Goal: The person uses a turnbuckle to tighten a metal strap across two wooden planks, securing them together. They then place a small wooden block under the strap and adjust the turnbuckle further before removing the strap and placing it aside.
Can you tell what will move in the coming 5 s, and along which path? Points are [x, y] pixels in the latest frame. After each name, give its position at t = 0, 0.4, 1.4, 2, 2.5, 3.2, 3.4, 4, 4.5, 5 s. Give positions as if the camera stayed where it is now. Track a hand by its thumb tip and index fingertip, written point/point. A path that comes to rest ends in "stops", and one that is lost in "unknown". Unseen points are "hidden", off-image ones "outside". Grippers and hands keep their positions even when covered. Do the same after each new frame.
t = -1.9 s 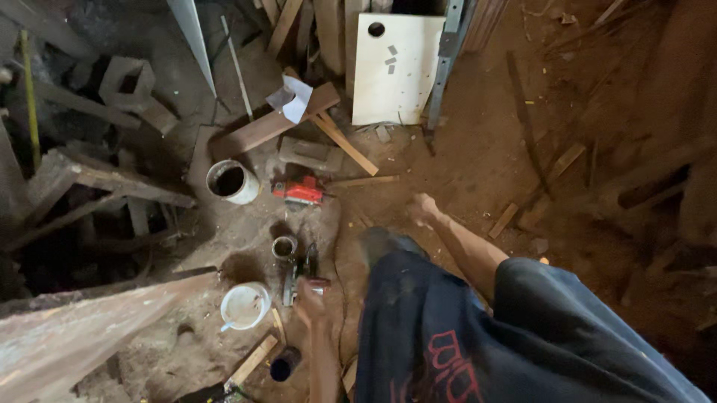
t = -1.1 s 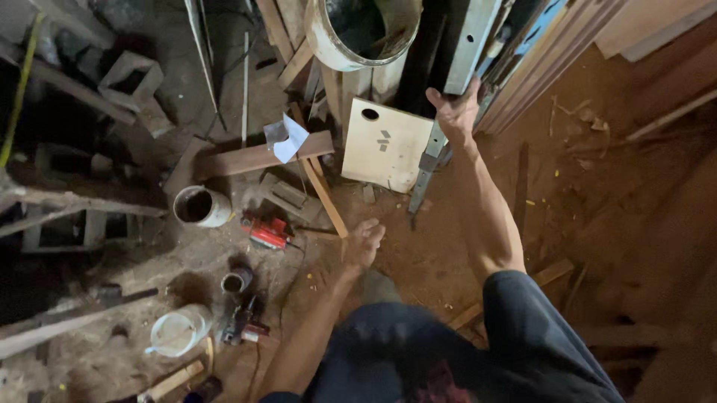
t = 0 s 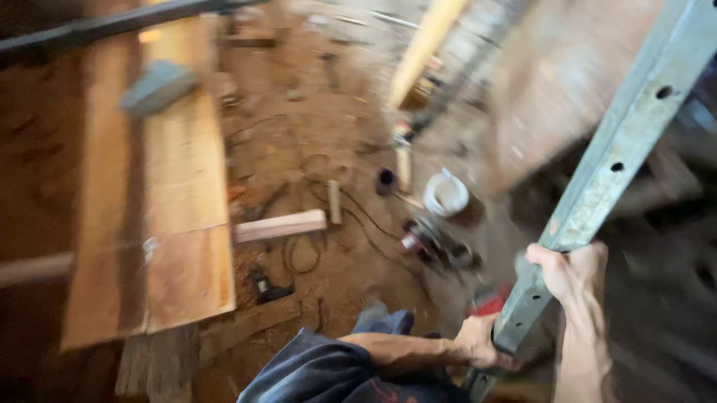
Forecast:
long blue-grey perforated metal bar clamp: [583, 213] [444, 100] [295, 74] outside outside outside outside outside outside outside
left hand: [517, 367]/[512, 323] [472, 255]/[459, 227] [375, 101]/[362, 101] [297, 13]/[294, 15] outside outside outside outside outside outside
right hand: [532, 248]/[545, 237] [425, 151]/[434, 139] [415, 166]/[417, 155] [354, 61]/[358, 52] outside outside outside outside outside outside

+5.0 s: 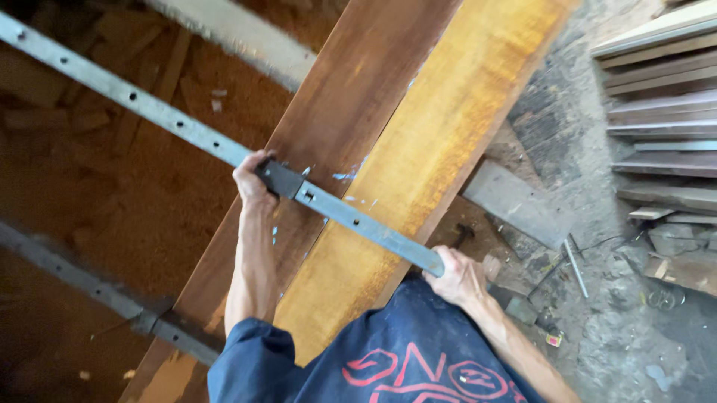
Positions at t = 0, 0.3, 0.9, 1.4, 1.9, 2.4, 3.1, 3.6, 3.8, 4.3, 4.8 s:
long blue-grey perforated metal bar clamp: [269, 171] [267, 169] [265, 124] [310, 149] [336, 132] [297, 121] [278, 137] [270, 138] [276, 142] stops
left hand: [259, 155]/[265, 154] [258, 151]/[265, 150] [247, 104]/[254, 105] [264, 177]/[260, 180] [380, 290]/[351, 281] [381, 291]/[353, 282] [376, 294]/[349, 285] [375, 292]/[346, 284] [395, 275]/[369, 265] [448, 259]/[412, 243] [450, 260]/[413, 244]
right hand: [426, 273]/[434, 252] [419, 280]/[427, 255] [401, 244]/[412, 217] [402, 239]/[417, 215] [422, 234]/[432, 207] [417, 240]/[429, 213] [414, 247]/[424, 217] [427, 256]/[437, 229] [449, 274]/[461, 243] [454, 279]/[466, 247] [457, 282]/[469, 250]

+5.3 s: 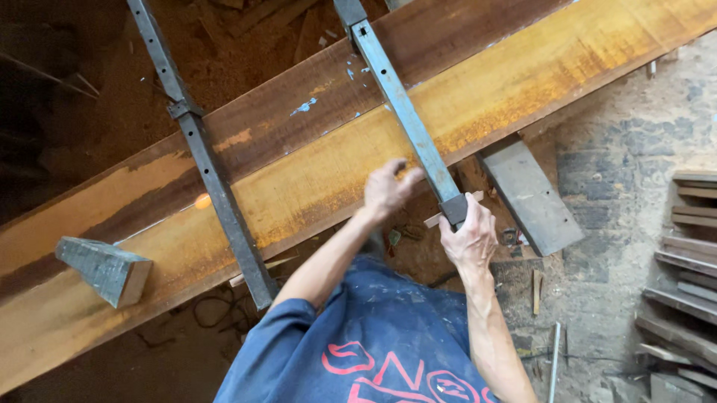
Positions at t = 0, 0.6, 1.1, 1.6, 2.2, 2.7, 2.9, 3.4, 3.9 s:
long blue-grey perforated metal bar clamp: [365, 39] [364, 69] [364, 69] [364, 69] [368, 53] [341, 42] [333, 50] [359, 108] [358, 134]
left hand: [418, 171]/[403, 159] [299, 69]/[284, 76] [297, 68]/[282, 84] [302, 71]/[287, 88] [409, 79]/[402, 93] [374, 81]/[371, 86] [367, 90]/[364, 94] [386, 148]/[368, 154] [388, 225]/[379, 211]
right hand: [444, 217]/[469, 192] [392, 185]/[397, 190] [389, 181]/[390, 182] [389, 183]/[389, 188] [452, 251]/[479, 236] [415, 240]/[439, 227] [403, 246]/[427, 233] [409, 245]/[431, 228] [447, 271]/[434, 282]

